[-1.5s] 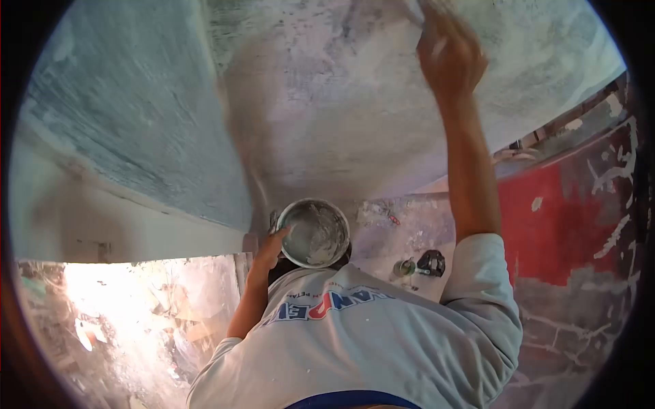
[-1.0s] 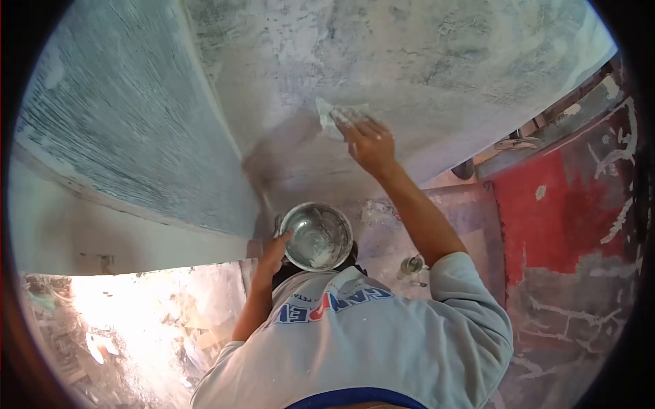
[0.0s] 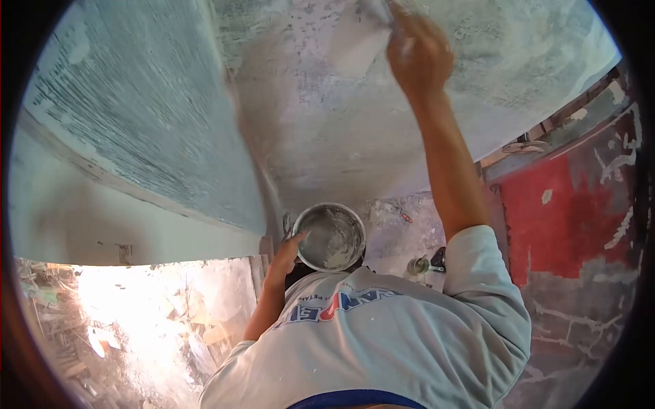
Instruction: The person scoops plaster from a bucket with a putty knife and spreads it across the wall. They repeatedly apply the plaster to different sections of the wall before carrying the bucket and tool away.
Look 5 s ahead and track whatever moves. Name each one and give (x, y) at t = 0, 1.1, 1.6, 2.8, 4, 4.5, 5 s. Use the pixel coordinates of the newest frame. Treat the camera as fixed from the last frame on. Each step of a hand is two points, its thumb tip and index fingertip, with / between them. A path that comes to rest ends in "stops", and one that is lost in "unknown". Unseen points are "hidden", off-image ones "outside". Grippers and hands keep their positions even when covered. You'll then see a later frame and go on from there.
wide flat putty knife: (380, 12) (374, 52) outside hidden (329, 91) (304, 74) outside
right hand: (397, 25)/(386, 10) (382, 80)/(372, 58) outside unknown

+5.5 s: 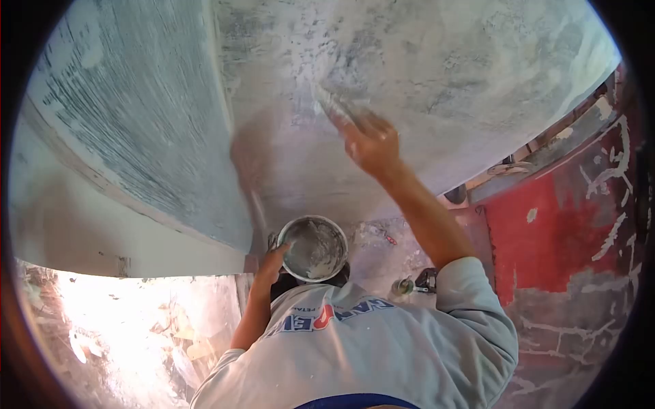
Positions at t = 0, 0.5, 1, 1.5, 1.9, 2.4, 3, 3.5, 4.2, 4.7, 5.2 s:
wide flat putty knife: (335, 104) (308, 153) (337, 99) (377, 95) (320, 152) (300, 127) (340, 135) (391, 132) (436, 151) (380, 151) (383, 115)
left hand: (287, 244)/(287, 241) (286, 248)/(287, 247) (289, 248)/(289, 245) (285, 248)/(289, 251) (289, 249)/(290, 252) (283, 250)/(285, 250) (286, 250)/(287, 249) (278, 253)/(279, 252) (290, 245)/(293, 246) (290, 244)/(289, 246) (290, 246)/(288, 247)
right hand: (350, 126)/(333, 111) (322, 159)/(308, 148) (343, 114)/(333, 100) (371, 119)/(369, 103) (328, 168)/(325, 158) (301, 143)/(300, 127) (345, 145)/(344, 132) (381, 132)/(392, 123) (425, 156)/(424, 156) (378, 170)/(382, 157) (375, 137)/(387, 122)

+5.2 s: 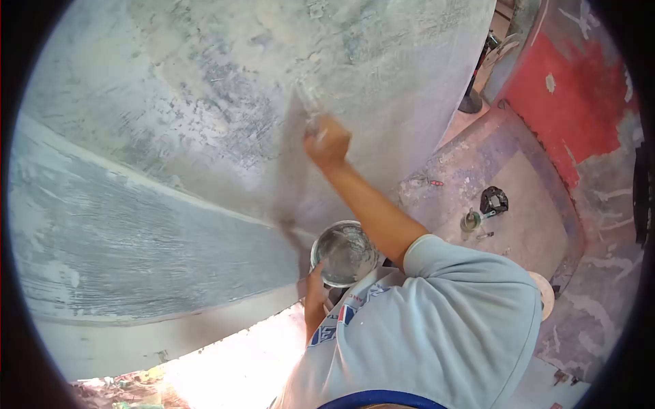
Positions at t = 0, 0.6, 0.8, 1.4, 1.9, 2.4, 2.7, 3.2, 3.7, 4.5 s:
small round plaster bucket: (345, 254) (344, 254) (346, 249) (351, 247) (347, 249) (345, 234) (365, 204) (422, 187) (427, 178) (440, 192)
wide flat putty knife: (308, 105) (373, 67) (365, 117) (321, 130) (382, 65) (373, 153) (400, 159) (419, 193) (430, 168) (447, 207)
left hand: (321, 260)/(323, 260) (321, 261)/(325, 260) (322, 256)/(327, 255) (326, 251)/(331, 251) (324, 256)/(330, 255) (327, 252)/(327, 247) (351, 227)/(340, 220) (403, 180)/(390, 179) (413, 175)/(402, 170) (434, 189)/(419, 188)
right hand: (318, 130)/(316, 109) (368, 89)/(370, 83) (369, 131)/(365, 118) (327, 145)/(322, 132) (376, 79)/(378, 82) (372, 167)/(375, 164) (409, 171)/(404, 168) (431, 205)/(420, 197) (446, 175)/(435, 170) (448, 206)/(444, 207)

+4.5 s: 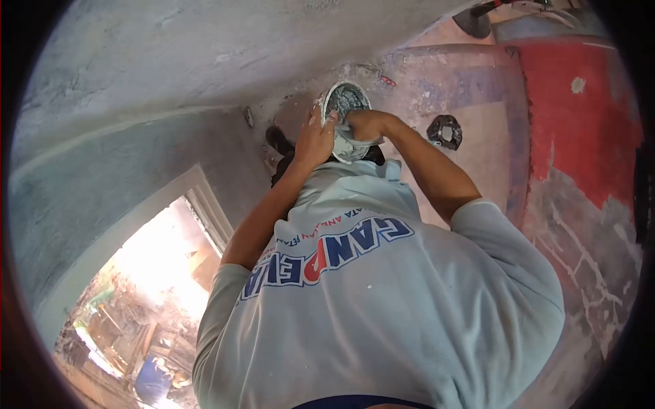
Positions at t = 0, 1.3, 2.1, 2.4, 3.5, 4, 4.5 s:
small round plaster bucket: (346, 121) (349, 117) (350, 121) (348, 120) (353, 121) (349, 121) (348, 105)
wide flat putty knife: (355, 137) (349, 138) (354, 135) (356, 134) (358, 111) (365, 130) (370, 90)
left hand: (334, 114)/(320, 102) (330, 117)/(322, 101) (332, 123)/(323, 108) (332, 120)/(320, 107) (339, 123)/(327, 105) (330, 123)/(306, 99) (327, 101)/(309, 79)
right hand: (357, 137)/(353, 135) (356, 138)/(353, 135) (362, 133)/(360, 132) (365, 133)/(361, 133) (370, 119)/(372, 115) (377, 136)/(366, 127) (394, 101)/(378, 94)

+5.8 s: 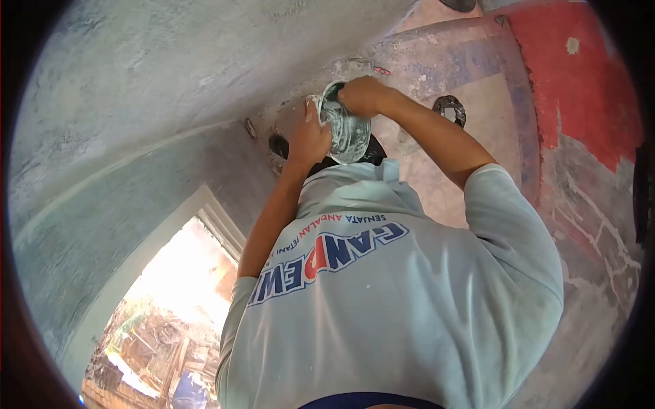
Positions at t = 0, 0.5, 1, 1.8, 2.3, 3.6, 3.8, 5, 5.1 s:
small round plaster bucket: (344, 122) (343, 120) (340, 119) (295, 115) (261, 118) (214, 130) (219, 129) (193, 148) (203, 144)
wide flat putty knife: (336, 105) (344, 99) (339, 123) (377, 47) outside (248, 80) (234, 93) hidden hidden
left hand: (326, 124)/(308, 99) (323, 123)/(306, 97) (324, 121)/(307, 96) (268, 136)/(254, 115) (241, 151)/(235, 132) (197, 158)/(195, 146) (201, 153)/(199, 142) (185, 174)/(185, 164) (197, 169)/(196, 161)
right hand: (356, 108)/(357, 104) (357, 106)/(351, 103) (351, 121)/(358, 118) (387, 47)/(379, 42) outside (250, 82)/(252, 77) (236, 93)/(239, 92) unknown

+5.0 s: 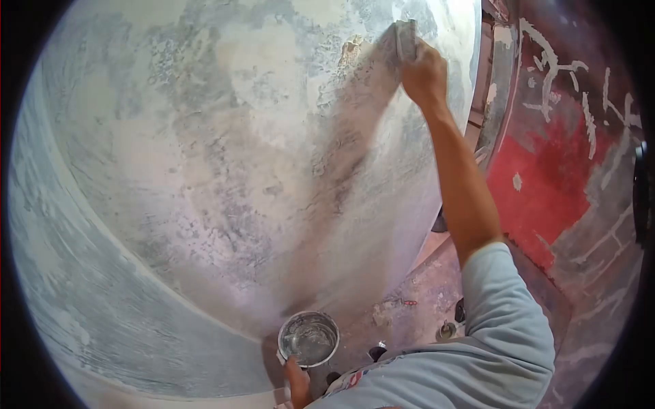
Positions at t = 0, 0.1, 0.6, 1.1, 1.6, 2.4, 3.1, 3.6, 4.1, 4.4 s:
wide flat putty knife: (405, 41) (369, 43) (365, 10) (346, 19) (372, 5) (276, 128) (353, 48) (376, 96) (354, 131) (362, 28)
right hand: (409, 57)/(404, 43) (374, 62)/(368, 47) (367, 25)/(364, 15) (349, 32)/(341, 18) (375, 19)/(373, 18) (310, 129)/(293, 109) (384, 59)/(355, 51) (393, 85)/(364, 85) (375, 126)/(350, 121) (364, 35)/(350, 24)

